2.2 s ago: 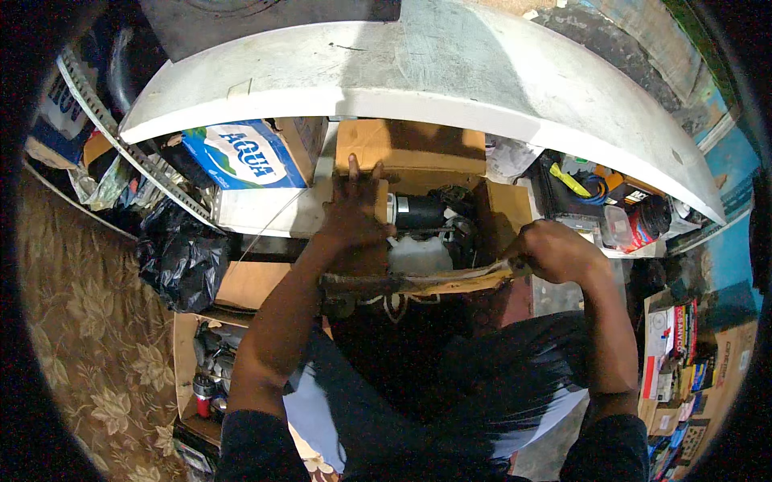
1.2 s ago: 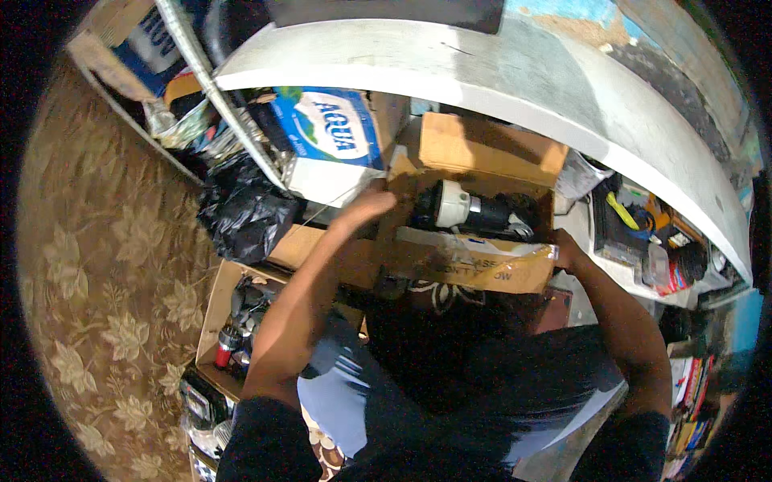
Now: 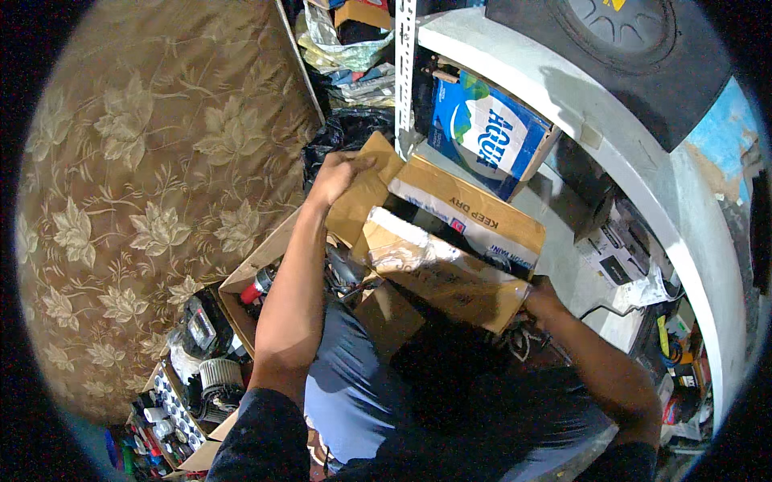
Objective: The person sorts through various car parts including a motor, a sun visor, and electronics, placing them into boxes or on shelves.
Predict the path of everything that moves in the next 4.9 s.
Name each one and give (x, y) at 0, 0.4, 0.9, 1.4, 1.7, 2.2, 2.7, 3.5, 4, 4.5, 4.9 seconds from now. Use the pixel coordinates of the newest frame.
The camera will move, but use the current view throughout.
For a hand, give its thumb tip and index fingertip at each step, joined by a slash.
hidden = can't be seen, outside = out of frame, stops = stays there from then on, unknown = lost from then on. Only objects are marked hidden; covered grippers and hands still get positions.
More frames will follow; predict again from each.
brown cardboard box marked KEEP DRY: (446, 241) (445, 238) (443, 236) (450, 237) (444, 238) (409, 222) (398, 212) (392, 202) (387, 199) (384, 192) (385, 190)
left hand: (371, 160)/(375, 164) (384, 159)/(392, 176) (391, 221)/(355, 207) (362, 202)/(369, 220) (356, 194)/(365, 211) (346, 195)/(323, 188) (353, 205)/(314, 203) (370, 214)/(324, 198) (368, 224)/(332, 214) (361, 212)/(330, 199) (375, 219)/(335, 204)
right hand: (506, 286)/(511, 284) (503, 273)/(514, 269) (501, 261)/(496, 254) (523, 268)/(501, 261) (518, 268)/(494, 252) (458, 256)/(448, 248) (455, 241)/(463, 239) (403, 257)/(418, 240) (399, 271)/(446, 227) (386, 254)/(430, 217) (387, 257)/(426, 210)

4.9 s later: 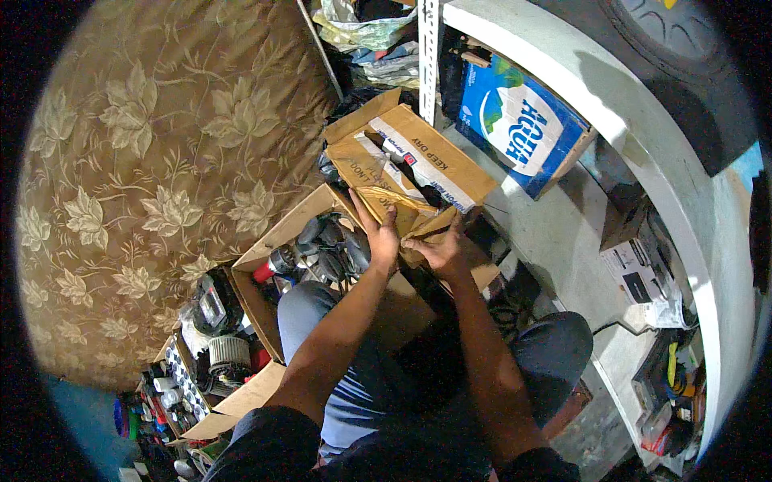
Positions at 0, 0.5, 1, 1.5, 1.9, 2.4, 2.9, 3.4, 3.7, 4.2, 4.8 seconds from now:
brown cardboard box marked KEEP DRY: (408, 175) (408, 182) (431, 187) stops
long black plastic car panel: hidden hidden hidden hidden hidden (666, 251) (660, 239) (669, 247) (674, 256) (660, 231) (665, 247)
left hand: (393, 207)/(352, 188) (399, 200)/(353, 177) (531, 229)/(507, 181) (617, 284)/(629, 252) (595, 303)/(620, 282) (621, 228)/(629, 205) (641, 236)/(652, 216) (653, 228)/(659, 223) (664, 241)/(675, 232) (637, 172)/(634, 170) (659, 207)/(653, 193)
right hand: (405, 247)/(449, 202) (427, 247)/(469, 213) (509, 284)/(537, 259) (616, 412)/(634, 391) (638, 401)/(651, 379) (665, 315)/(675, 298) (679, 277)/(685, 262) (692, 287)/(691, 274) (694, 299)/(691, 290) (690, 273)/(687, 262) (685, 284)/(686, 269)

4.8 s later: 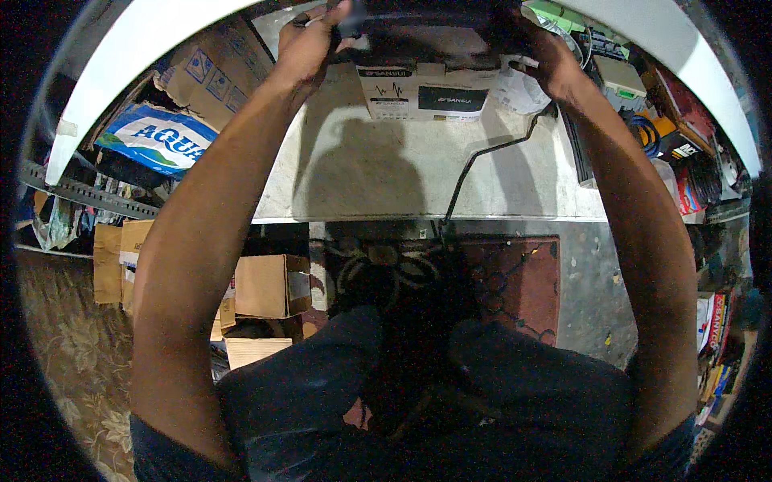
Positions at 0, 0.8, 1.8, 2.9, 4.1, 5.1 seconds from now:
long black plastic car panel: (434, 27) (408, 171) (462, 191) (87, 227) (135, 304) (133, 279)
left hand: (346, 6)/(341, 6) (279, 219)/(271, 167) (211, 200)/(169, 189) (68, 298)/(57, 258) (156, 345)/(131, 342) (152, 312)/(127, 323)
right hand: (519, 32)/(504, 19) (536, 190)/(526, 189) (643, 227)/(670, 158) (240, 168)/outside (141, 286)/(143, 238) (153, 252)/(143, 216)

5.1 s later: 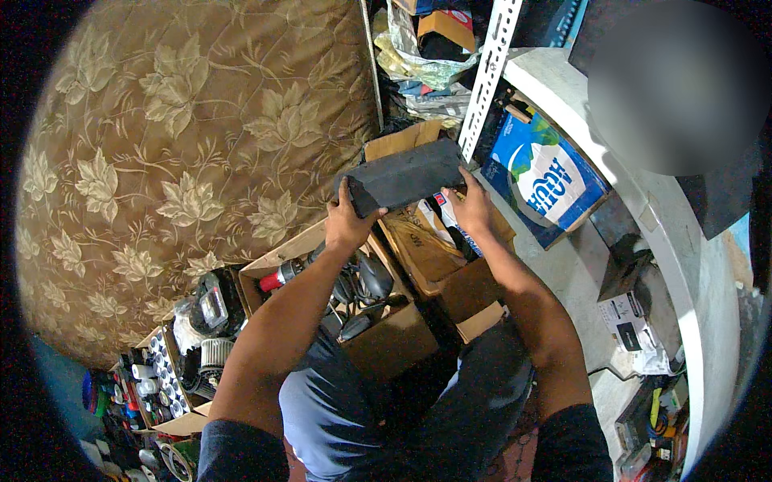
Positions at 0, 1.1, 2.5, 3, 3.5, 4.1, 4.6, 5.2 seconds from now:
left hand: (384, 214)/(339, 178) (387, 202)/(343, 170) (505, 229)/(493, 179) (579, 298)/(594, 259) (601, 326)/(609, 286) (600, 313)/(614, 279) (632, 290)/(634, 261) (641, 270)/(637, 260)
right hand: (443, 193)/(463, 166) (438, 198)/(459, 157) (526, 240)/(544, 203) (588, 321)/(609, 293) (587, 395)/(602, 365) (620, 399)/(636, 384) (665, 351)/(665, 347) (676, 357)/(669, 353)

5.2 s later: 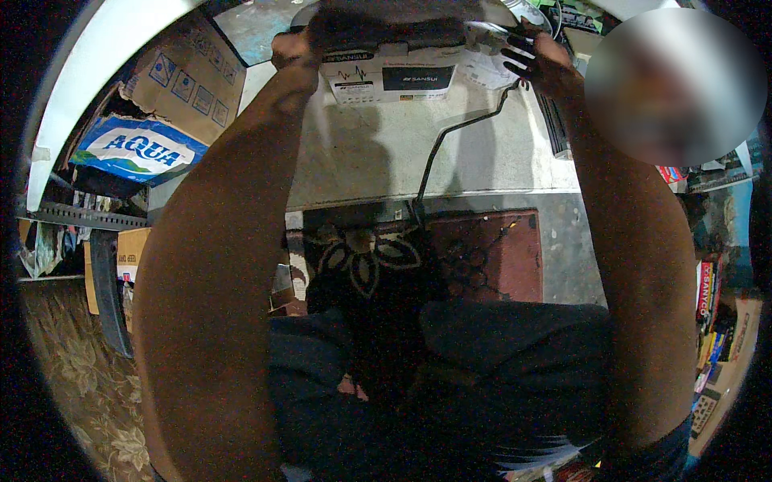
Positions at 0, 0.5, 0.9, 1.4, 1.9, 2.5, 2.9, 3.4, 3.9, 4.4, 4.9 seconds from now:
dirty grey car sun visor: (404, 24) (393, 30) (376, 66) (400, 92) (436, 168) (390, 72) (374, 63) outside (256, 33) hidden hidden
left hand: (331, 22)/(321, 22) (310, 79)/(310, 61) (298, 75)/(298, 72) (310, 103)/(293, 105) (289, 229)/(288, 194) (167, 172)/(152, 104) (173, 136)/(153, 105) (104, 163)/(53, 154) (101, 187)/(57, 185) unknown
right hand: (520, 20)/(508, 28) (499, 20)/(489, 31) (486, 51)/(475, 50) (484, 92)/(487, 91) (580, 168)/(596, 85) (627, 119)/(636, 46) (626, 108)/(641, 45) (648, 89)/(673, 55) (635, 87)/(662, 39) unknown

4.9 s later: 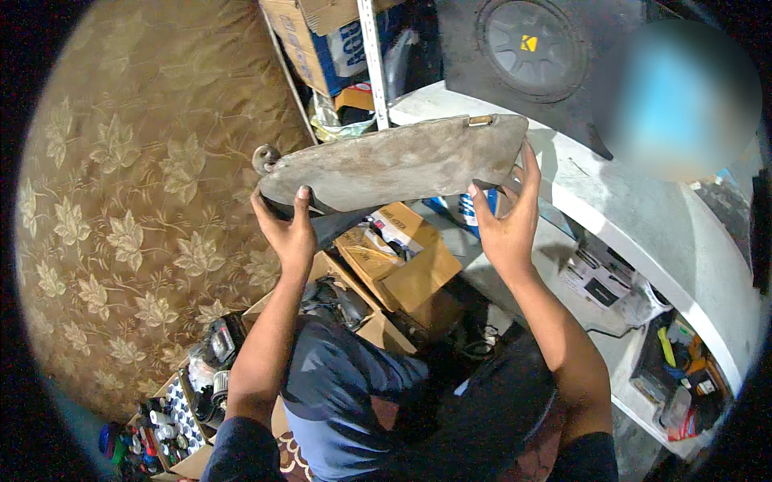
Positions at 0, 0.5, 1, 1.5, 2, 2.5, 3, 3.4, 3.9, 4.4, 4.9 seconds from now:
dirty grey car sun visor: (396, 164) (350, 177) (373, 217) (388, 236) (381, 242) stops
left hand: (301, 187)/(272, 178) (276, 198)/(245, 197) (323, 245)/(294, 234) (368, 267)/(330, 247) (368, 284)/(337, 256) (366, 285)/(338, 257) (366, 284)/(339, 253) (364, 283)/(346, 253) (371, 275)/(352, 248) (444, 259)/(431, 231) (501, 288)/(499, 258)
right hand: (472, 190)/(524, 143) (395, 185)/(425, 144) (399, 234)/(414, 196) (421, 247)/(425, 215) (415, 244)/(421, 215) (413, 246)/(425, 213) (412, 244)/(423, 211) (402, 253)/(402, 222) (408, 246)/(412, 217) (473, 255)/(478, 226) (569, 306)/(587, 300)

